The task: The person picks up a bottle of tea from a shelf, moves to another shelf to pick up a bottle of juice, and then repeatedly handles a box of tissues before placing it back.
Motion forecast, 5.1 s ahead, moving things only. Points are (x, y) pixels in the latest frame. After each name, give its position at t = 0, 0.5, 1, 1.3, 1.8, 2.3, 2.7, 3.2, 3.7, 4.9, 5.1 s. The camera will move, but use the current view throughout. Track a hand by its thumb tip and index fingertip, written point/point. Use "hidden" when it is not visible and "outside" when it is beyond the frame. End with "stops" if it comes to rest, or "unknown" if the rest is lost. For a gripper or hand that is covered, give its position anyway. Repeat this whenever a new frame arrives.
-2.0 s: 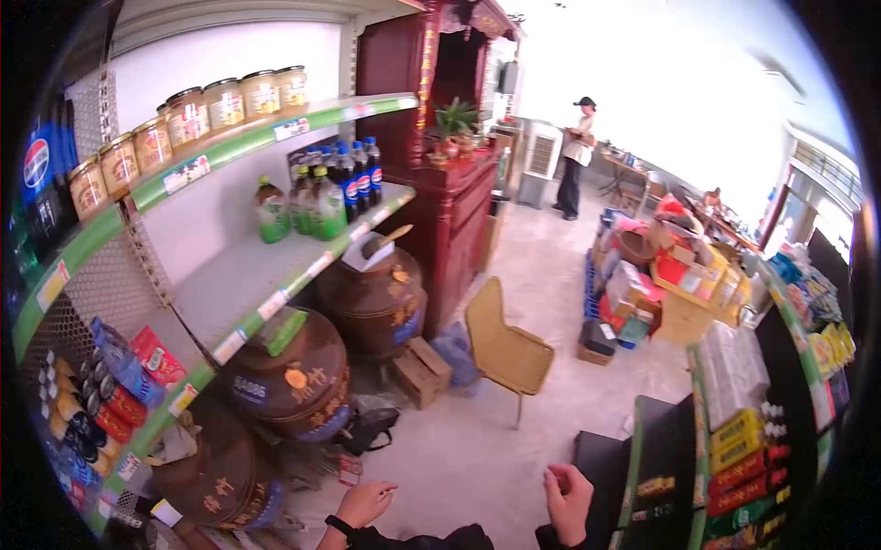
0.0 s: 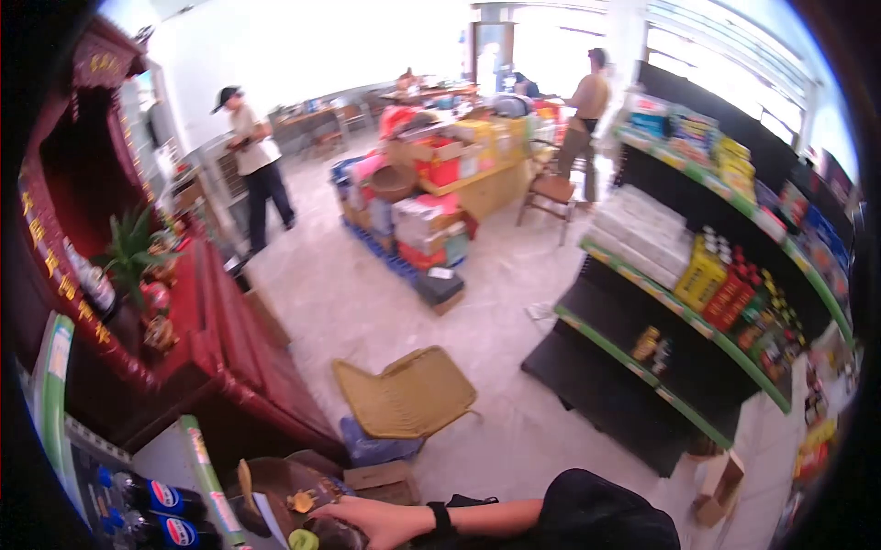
green-label tea bottle: hidden hidden (723, 531) (777, 509) hidden (818, 430) (827, 362) (811, 346) hidden hidden hidden

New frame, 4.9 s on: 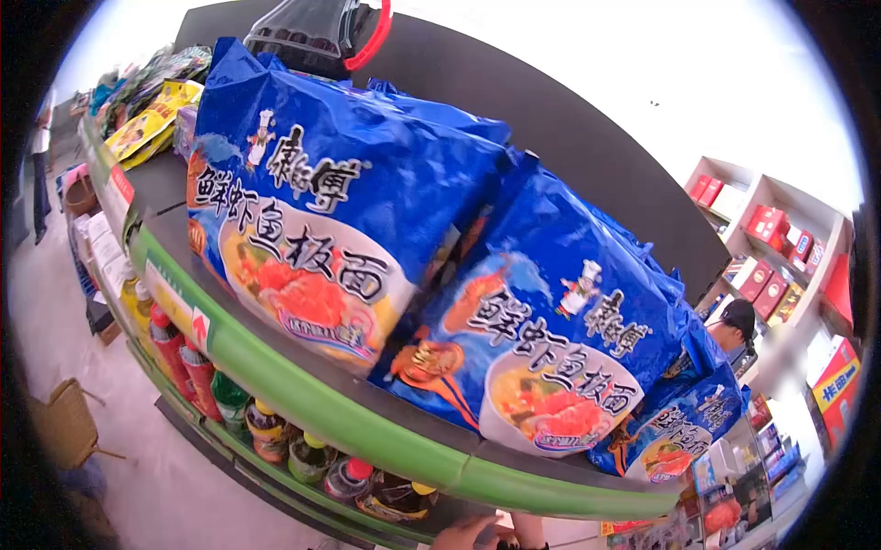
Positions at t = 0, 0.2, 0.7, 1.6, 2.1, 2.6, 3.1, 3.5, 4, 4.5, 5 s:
left hand: (492, 542)/(491, 520) outside outside unknown
right hand: (507, 495)/(509, 488) (499, 514)/(500, 516) outside unknown

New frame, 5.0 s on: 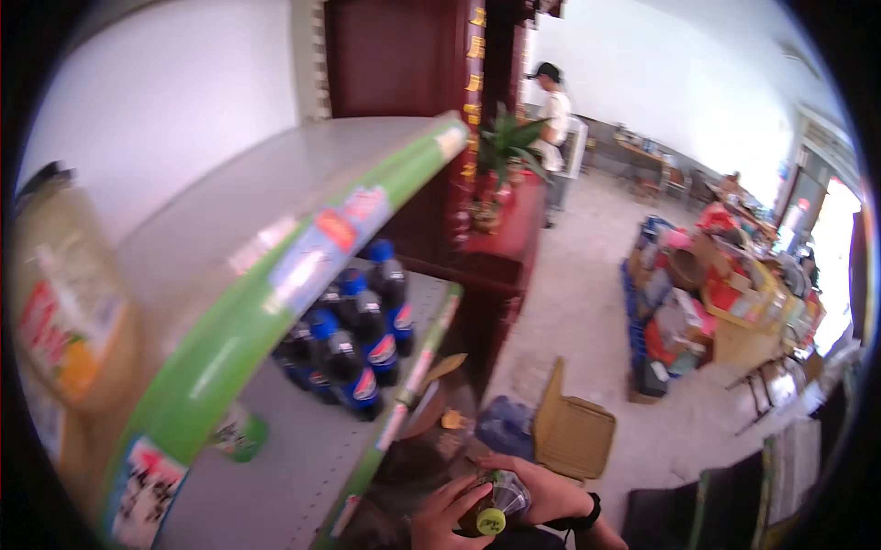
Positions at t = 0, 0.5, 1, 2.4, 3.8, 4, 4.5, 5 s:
green-label tea bottle: (493, 502) (563, 549) hidden hidden hidden hidden hidden hidden
left hand: (492, 521)/(485, 488) outside/(592, 532) unknown
right hand: (503, 516)/(489, 461) outside/(587, 520) unknown

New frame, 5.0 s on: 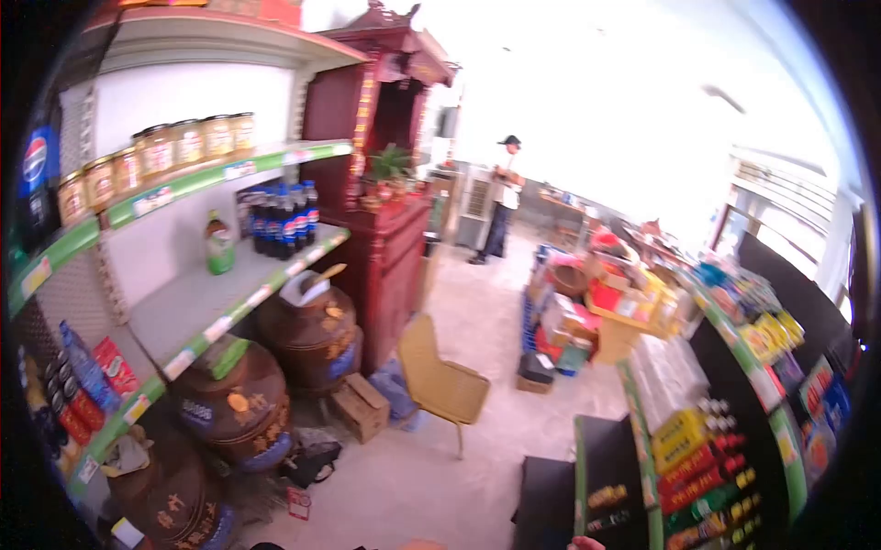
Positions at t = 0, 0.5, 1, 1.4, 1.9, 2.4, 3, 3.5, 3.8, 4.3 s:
green-label tea bottle: (219, 243) (219, 243) (219, 243) (224, 252) (230, 251) (254, 288) (396, 511) outside hidden hidden
left hand: outside (312, 487)/(314, 478) (232, 262)/(226, 251) (225, 248)/(212, 238) (234, 250)/(218, 236) (261, 316)/(237, 296) (386, 534)/(397, 503) outside unknown
right hand: (575, 549)/(583, 540) (372, 407)/(372, 399) (279, 261)/(277, 253) (235, 239)/(231, 226) (240, 256)/(236, 232) (268, 304)/(260, 269) (388, 538)/(412, 507) outside unknown

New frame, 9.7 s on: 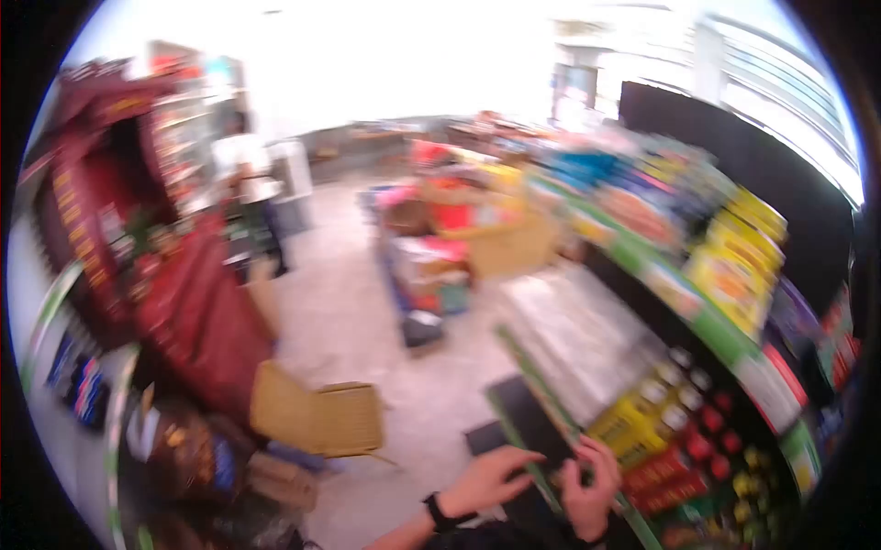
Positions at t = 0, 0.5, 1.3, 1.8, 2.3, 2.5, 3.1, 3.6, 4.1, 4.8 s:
white tissue pack: (527, 302) (527, 302) (527, 302) (527, 302) (527, 302) (527, 302) (513, 315) (485, 307) (427, 418) (471, 440)
left hand: (534, 480)/(539, 457) (626, 437)/(633, 395) (636, 431)/(634, 385) (603, 418)/(602, 392) (511, 317)/(506, 302) (510, 296)/(504, 279) (504, 308)/(511, 293) (466, 303)/(479, 288) (404, 416)/(426, 396) (455, 420)/(459, 419)
right hand: (573, 464)/(579, 451) (632, 467)/(640, 455) (606, 471)/(612, 455) (586, 466)/(583, 463) (529, 404)/(536, 384) (501, 370)/(516, 343) (487, 336)/(523, 331) (448, 354)/(480, 343) (388, 441)/(419, 450) (452, 454)/(471, 459)

